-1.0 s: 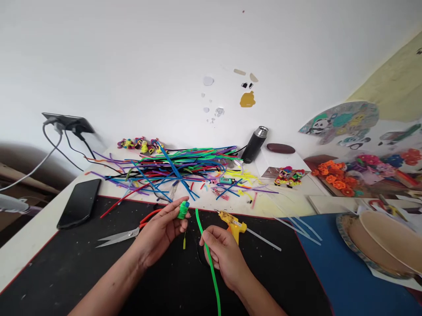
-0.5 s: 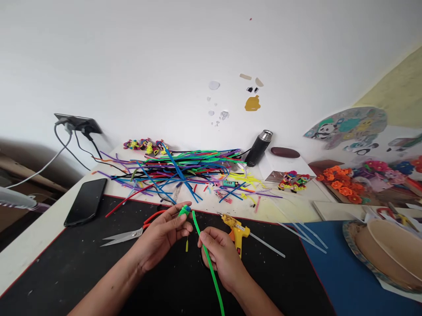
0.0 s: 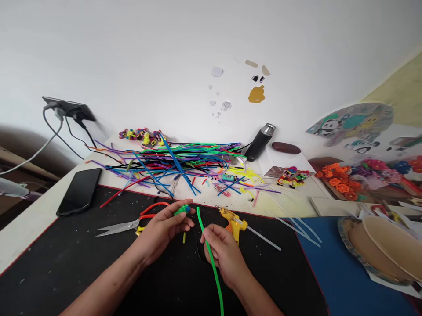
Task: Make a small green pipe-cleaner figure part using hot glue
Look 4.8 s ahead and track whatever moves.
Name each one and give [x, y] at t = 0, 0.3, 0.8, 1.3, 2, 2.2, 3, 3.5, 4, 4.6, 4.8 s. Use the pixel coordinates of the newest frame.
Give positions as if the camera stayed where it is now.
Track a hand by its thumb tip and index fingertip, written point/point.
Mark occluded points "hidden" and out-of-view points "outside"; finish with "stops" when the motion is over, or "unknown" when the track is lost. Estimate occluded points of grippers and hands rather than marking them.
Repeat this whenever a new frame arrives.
small coiled green pipe-cleaner piece with blue tip: [183, 210] [188, 212] [188, 209] [188, 210] [185, 210] [186, 209] [187, 210] [186, 215] [182, 219] [180, 223] [179, 224]
long green pipe cleaner: [212, 261] [211, 260] [209, 259] [213, 261] [214, 261] [213, 261] [215, 265] [216, 270] [219, 273] [222, 275] [223, 276]
left hand: [190, 213]/[192, 202] [191, 213]/[195, 204] [191, 210]/[194, 199] [192, 212]/[194, 204] [189, 213]/[191, 204] [188, 211]/[191, 203] [189, 209]/[189, 206] [189, 211]/[188, 208] [187, 210]/[186, 205] stops
right hand: [204, 226]/[203, 241] [201, 226]/[199, 242] [200, 226]/[199, 242] [199, 226]/[202, 243] [197, 223]/[203, 240] [195, 223]/[202, 240] [195, 225]/[203, 241] [193, 228]/[202, 243] [196, 224]/[201, 241] stops

